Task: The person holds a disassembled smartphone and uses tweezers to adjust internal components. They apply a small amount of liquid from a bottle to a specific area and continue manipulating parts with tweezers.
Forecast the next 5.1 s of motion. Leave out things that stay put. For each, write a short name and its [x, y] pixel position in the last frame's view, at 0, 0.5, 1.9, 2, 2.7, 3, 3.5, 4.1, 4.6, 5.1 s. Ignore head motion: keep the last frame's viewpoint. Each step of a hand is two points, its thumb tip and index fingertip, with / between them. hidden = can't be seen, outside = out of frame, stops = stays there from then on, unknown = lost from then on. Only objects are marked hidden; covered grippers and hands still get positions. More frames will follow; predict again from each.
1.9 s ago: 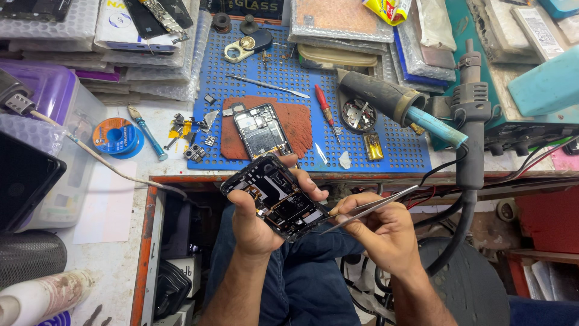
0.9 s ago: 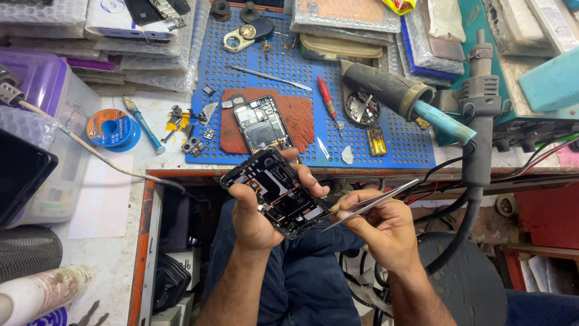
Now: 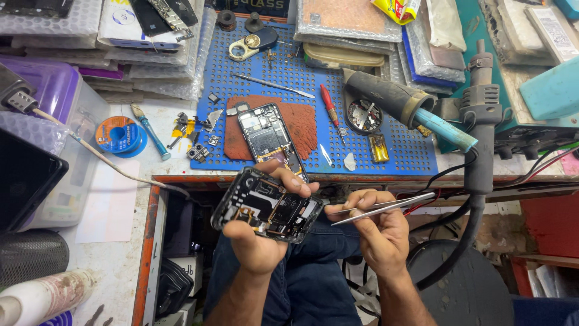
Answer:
black disassembled phone frame with white strip: [267, 206] [273, 215] [273, 221] [273, 221] [270, 217] [270, 217] [272, 219] [272, 220] [265, 217] [266, 226]
metal tweezers: [382, 208] [374, 222] [374, 236] [374, 237] [378, 240] [379, 240] [378, 239] [378, 239] [380, 228] [378, 219]
left hand: [225, 231]/[279, 162] [241, 251]/[282, 170] [247, 254]/[278, 177] [247, 255]/[277, 177] [231, 243]/[272, 173] [230, 244]/[272, 175] [234, 248]/[277, 176] [233, 246]/[277, 176] [215, 239]/[263, 174] [223, 270]/[263, 188]
right hand: [359, 214]/[362, 205] [347, 225]/[352, 215] [342, 228]/[345, 224] [342, 229]/[347, 224] [345, 231]/[349, 225] [345, 230]/[351, 224] [345, 230]/[350, 225] [345, 232]/[349, 226] [354, 231]/[360, 221] [358, 221]/[363, 212]

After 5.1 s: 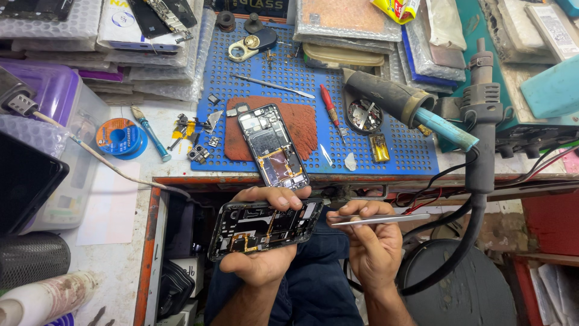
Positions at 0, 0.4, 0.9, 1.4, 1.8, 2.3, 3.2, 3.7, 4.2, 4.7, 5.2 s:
black disassembled phone frame with white strip: [265, 227] [261, 218] [266, 228] [266, 229] [267, 224] [269, 219] [272, 233] [271, 239] [269, 227] stops
metal tweezers: [378, 219] [376, 217] [378, 221] [375, 217] [373, 212] [370, 207] [374, 221] [373, 222] [369, 216] stops
left hand: [222, 272]/[262, 189] [202, 244]/[252, 181] [219, 267]/[261, 191] [216, 260]/[259, 190] [217, 252]/[264, 186] [221, 241]/[270, 180] [235, 273]/[278, 201] [237, 280]/[268, 202] [226, 258]/[262, 191] stops
right hand: [359, 221]/[363, 212] [354, 222]/[363, 208] [353, 223]/[364, 211] [345, 221]/[356, 210] [347, 220]/[355, 207] [347, 218]/[352, 203] [346, 223]/[357, 214] [347, 224]/[358, 215] [347, 220]/[355, 209] stops

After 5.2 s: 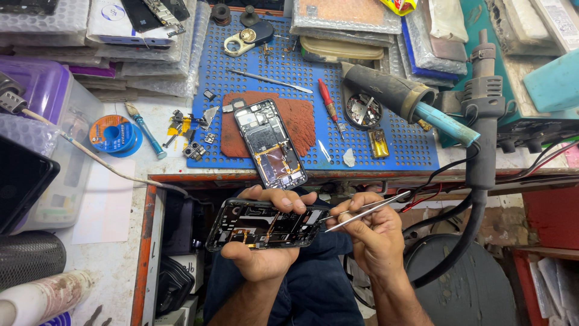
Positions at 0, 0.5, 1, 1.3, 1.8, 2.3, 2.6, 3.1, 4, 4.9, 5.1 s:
black disassembled phone frame with white strip: [265, 226] [265, 227] [262, 227] [257, 226] [251, 217] [240, 246] [254, 252] [284, 242] [312, 237] [321, 235] [331, 232]
metal tweezers: [367, 210] [370, 212] [383, 221] [378, 216] [369, 210] [354, 125] [298, 102] [292, 101] stops
thin translucent plastic pry pick: [324, 150] [324, 150] [324, 150] [324, 150] [324, 150] [324, 150] [324, 150] [324, 150] [319, 153] [357, 158] [361, 168]
left hand: [222, 253]/[260, 188] [219, 258]/[258, 190] [218, 264]/[258, 187] [217, 258]/[246, 183] [208, 242]/[236, 175] [257, 258]/[182, 219] [295, 257]/[209, 243] [326, 251]/[260, 241] [356, 232]/[305, 218] [364, 235]/[314, 211] [374, 232]/[325, 212]
right hand: [347, 217]/[353, 206] [349, 218]/[356, 206] [357, 221]/[366, 212] [352, 220]/[359, 209] [344, 218]/[354, 201] [359, 165]/[361, 136] [317, 115]/[312, 104] [317, 144]/[322, 132] [326, 155]/[338, 151] [339, 158]/[346, 149] [357, 179]/[358, 155]

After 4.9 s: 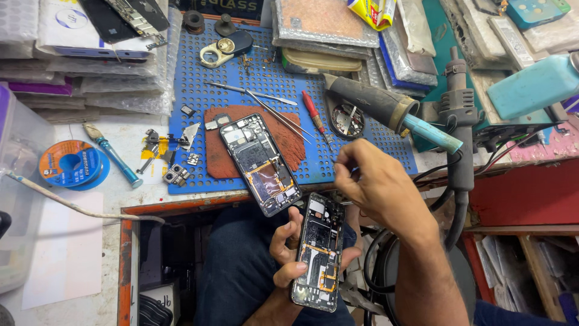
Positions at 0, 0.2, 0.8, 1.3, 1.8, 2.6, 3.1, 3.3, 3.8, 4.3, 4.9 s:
black disassembled phone frame with white strip: [318, 253] [328, 249] [323, 239] [322, 240] [321, 240] [320, 240] stops
thin translucent plastic pry pick: [351, 172] [354, 181] [330, 185] [322, 185] stops
left hand: [359, 247]/[312, 230] [367, 243]/[323, 230] [357, 236]/[315, 247] [359, 237]/[317, 250] [357, 237]/[317, 249] [352, 231]/[313, 249] [355, 236]/[314, 249] [352, 237]/[313, 249] [353, 240]/[311, 250] [352, 240]/[309, 249] [348, 243]/[306, 248]
right hand: [335, 174]/[342, 164] [353, 194]/[353, 170] [346, 197]/[340, 183] [342, 202]/[334, 188] [342, 201]/[333, 187] [338, 210]/[328, 188] [341, 198]/[331, 186] [339, 192]/[332, 183] [340, 193]/[334, 184] [337, 193]/[331, 184] [342, 189]/[333, 183]

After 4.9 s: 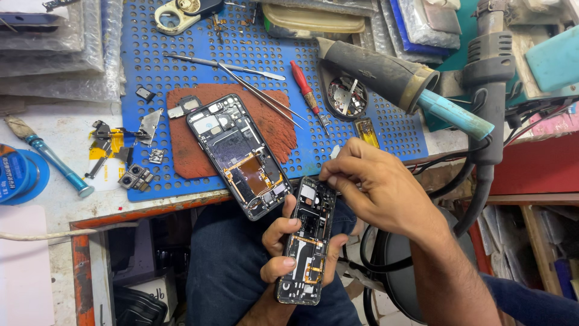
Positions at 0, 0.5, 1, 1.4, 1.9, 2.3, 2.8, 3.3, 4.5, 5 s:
thin translucent plastic pry pick: [314, 172] [311, 175] [311, 170] [313, 171] [312, 170] [312, 169] [324, 179] [313, 174] stops
right hand: [336, 182]/[326, 175] [329, 199]/[322, 182] [333, 181]/[323, 173] [333, 178]/[325, 172] [332, 179]/[324, 172] [328, 176]/[324, 172] [341, 190]/[334, 180] [334, 189]/[329, 180] [328, 177]/[322, 173] [330, 184]/[325, 174]

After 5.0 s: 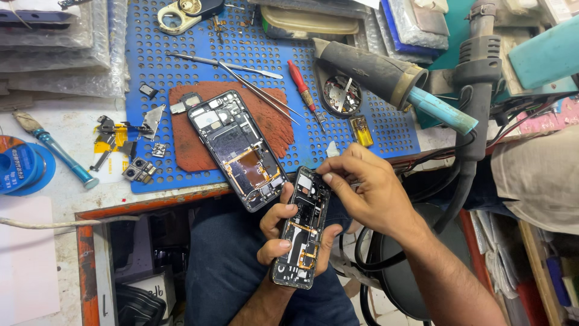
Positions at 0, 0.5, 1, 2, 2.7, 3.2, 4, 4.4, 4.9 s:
right hand: [327, 178]/[323, 169] [331, 188]/[324, 174] [330, 182]/[326, 169] [333, 189]/[323, 172] [332, 185]/[326, 172] stops

